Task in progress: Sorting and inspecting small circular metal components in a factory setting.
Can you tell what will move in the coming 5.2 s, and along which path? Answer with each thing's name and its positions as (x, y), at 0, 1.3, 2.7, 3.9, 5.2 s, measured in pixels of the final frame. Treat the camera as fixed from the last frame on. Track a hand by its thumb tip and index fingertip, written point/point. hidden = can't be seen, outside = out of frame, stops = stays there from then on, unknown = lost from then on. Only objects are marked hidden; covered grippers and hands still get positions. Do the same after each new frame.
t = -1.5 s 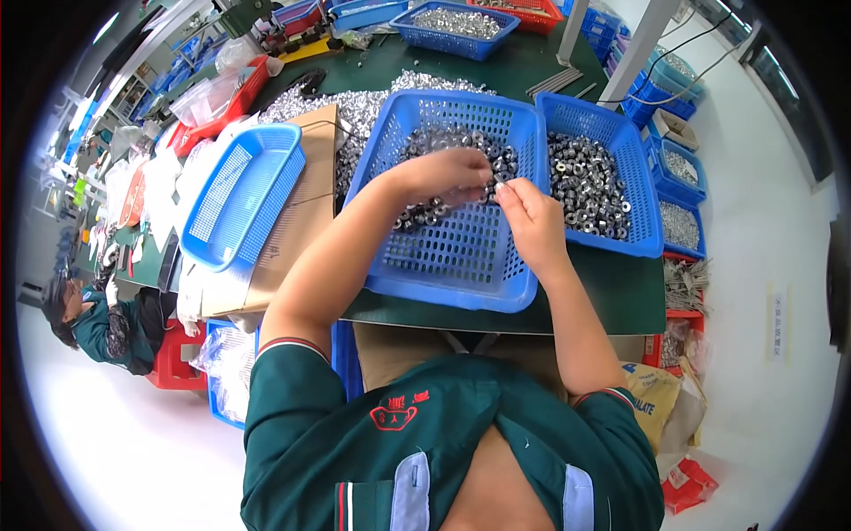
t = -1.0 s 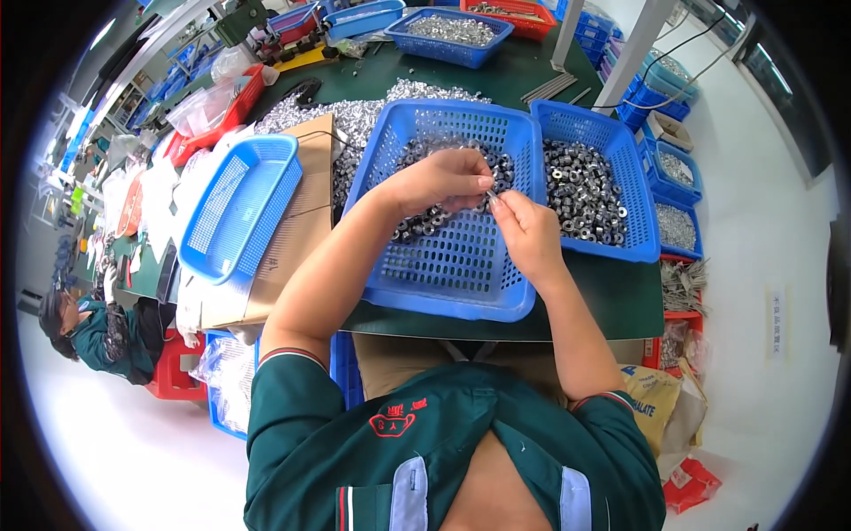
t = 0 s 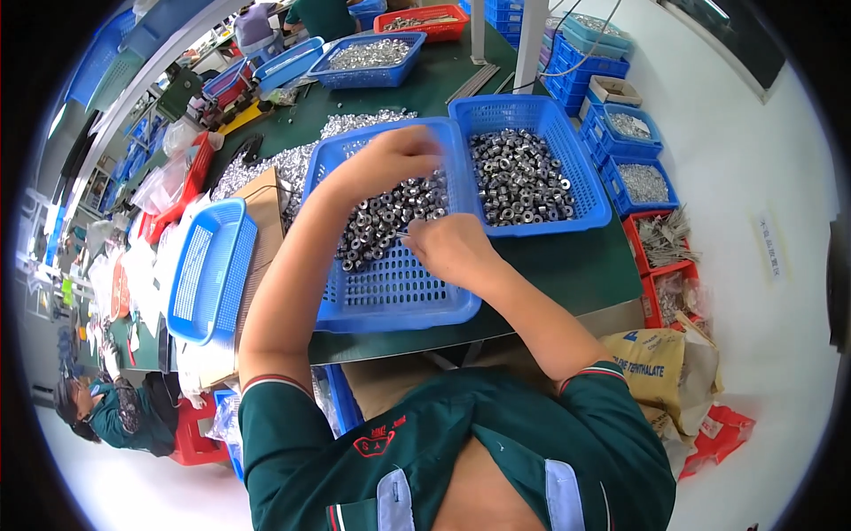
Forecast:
small metal hand tool: (403, 236) (408, 226) (415, 213) (426, 205) (422, 205)
left hand: (439, 165)/(443, 158) (351, 273)/(357, 245) (356, 269)/(358, 255) (431, 271)/(430, 256) (411, 198)/(418, 195)
right hand: (409, 237)/(428, 239) (411, 230)/(430, 233) (418, 220)/(431, 224) (427, 213)/(434, 216) (428, 212)/(430, 213)

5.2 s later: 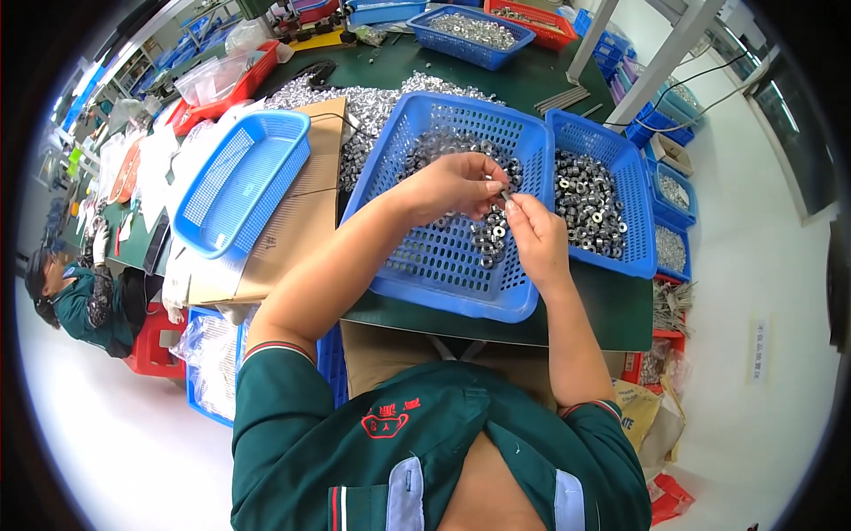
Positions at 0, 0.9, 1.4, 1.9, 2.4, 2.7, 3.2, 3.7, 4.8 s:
handful of small metal rings: (489, 189) (491, 200) (475, 202) (476, 197) (488, 194) (490, 198) (496, 202) hidden (488, 198)
left hand: (501, 185)/(505, 185) (506, 192)/(499, 191) (482, 204)/(488, 198) (483, 206)/(485, 202) (498, 179)/(505, 186) (500, 185)/(503, 197) (505, 190)/(506, 200) (445, 221)/(449, 209) (487, 189)/(494, 194)

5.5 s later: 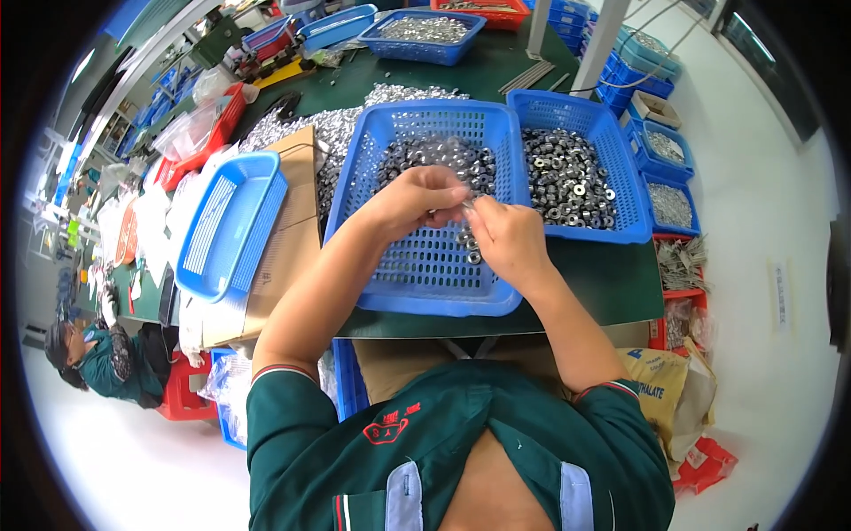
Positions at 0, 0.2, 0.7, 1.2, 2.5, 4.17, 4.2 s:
handful of small metal rings: (455, 202) (459, 193) (558, 167) hidden hidden hidden hidden
left hand: (463, 189)/(462, 197) (465, 189)/(469, 187) (558, 182)/(565, 175) (548, 126)/(553, 116) (456, 175)/(465, 184) (460, 237)/(465, 230) (459, 237)/(463, 229)
right hand: (468, 212)/(482, 221) (469, 204)/(481, 218) (457, 225)/(468, 224) (469, 213)/(471, 214) (477, 204)/(479, 202) (482, 201)/(482, 209) (481, 201)/(482, 209)

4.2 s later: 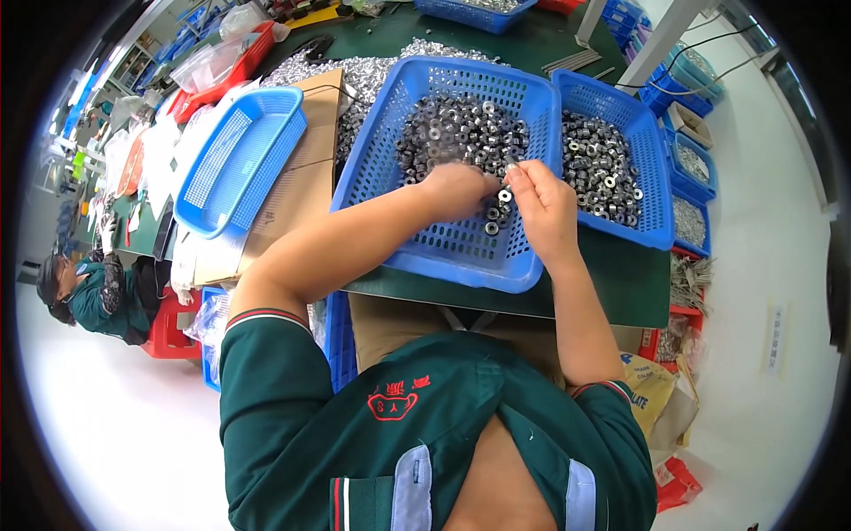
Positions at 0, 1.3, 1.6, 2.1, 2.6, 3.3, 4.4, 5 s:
small metal hand tool: (511, 166) (504, 171) (522, 159) (516, 161) (511, 166) (500, 169) hidden (530, 152)
handful of small metal rings: hidden (494, 164) (470, 161) (478, 160) (488, 158) (484, 167) (620, 139) hidden
left hand: (479, 205)/(484, 198) (503, 154)/(506, 161) (489, 159)/(492, 154) (494, 185)/(493, 176) (502, 147)/(497, 150) (496, 148)/(491, 162) (612, 143)/(622, 140) (478, 218)/(491, 209)
right hand: (514, 171)/(512, 180) (505, 177)/(514, 191) (522, 167)/(516, 183) (517, 168)/(512, 180) (512, 171)/(516, 183) (498, 178)/(513, 191) (483, 186)/(478, 177) (525, 164)/(521, 172)

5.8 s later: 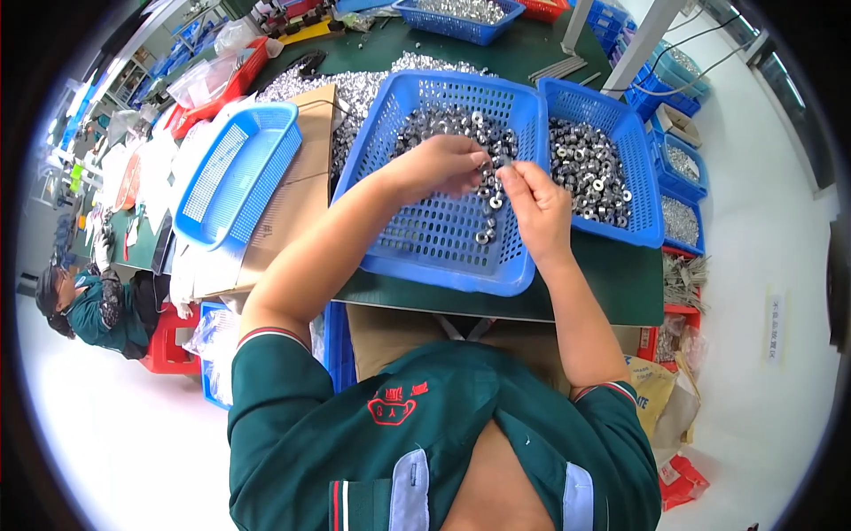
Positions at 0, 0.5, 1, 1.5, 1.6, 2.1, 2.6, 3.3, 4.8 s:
handful of small metal rings: (480, 169) (478, 172) (485, 166) (482, 213) (486, 213) (479, 162) (478, 169) (482, 168) (468, 177)
left hand: (485, 158)/(489, 170) (483, 156)/(485, 169) (488, 154)/(494, 162) (478, 224)/(485, 210) (481, 222)/(486, 207) (476, 151)/(491, 154) (485, 155)/(490, 166) (490, 150)/(492, 162) (484, 148)/(501, 167)
right hand: (505, 172)/(506, 176) (493, 186)/(502, 193) (499, 181)/(498, 191) (502, 180)/(501, 188) (502, 178)/(502, 187) (504, 177)/(505, 185) (492, 184)/(498, 190) stops

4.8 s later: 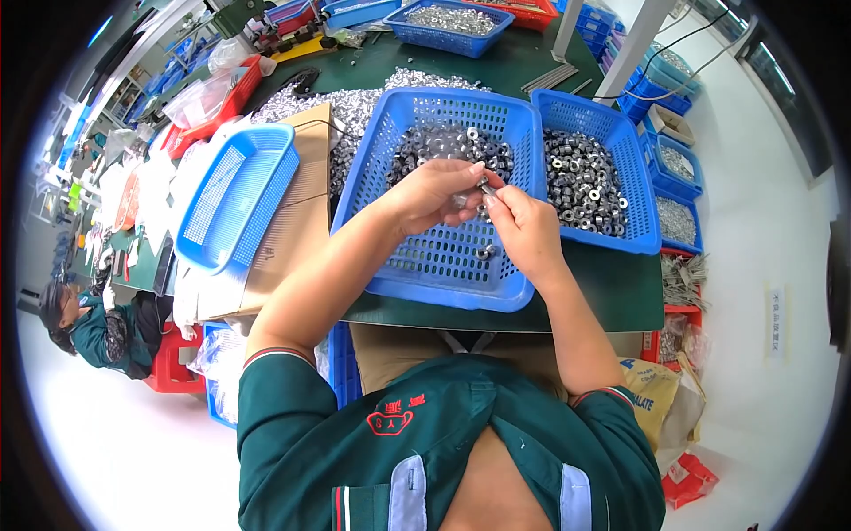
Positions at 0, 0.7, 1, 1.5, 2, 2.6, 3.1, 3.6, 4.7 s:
small metal hand tool: (487, 190) (498, 184) (490, 190) (508, 186) (505, 184) (492, 188) (479, 202) (497, 194) (539, 285)
handful of small metal rings: (467, 195) (484, 188) (477, 197) (484, 225) (484, 202) (480, 186) (461, 202) (487, 190) hidden
left hand: (482, 166)/(499, 184) (494, 167)/(508, 183) (489, 168)/(503, 190) (495, 240)/(490, 236) (494, 203)/(490, 209) (484, 172)/(494, 183) (475, 187)/(470, 203) (500, 187)/(495, 197) (548, 119)/(551, 114)
right hand: (490, 199)/(495, 206) (501, 194)/(498, 209) (492, 197)/(504, 204) (510, 190)/(512, 198) (507, 189)/(509, 198) (498, 197)/(501, 204) (489, 213)/(495, 219) (498, 204)/(502, 217) (544, 295)/(539, 303)

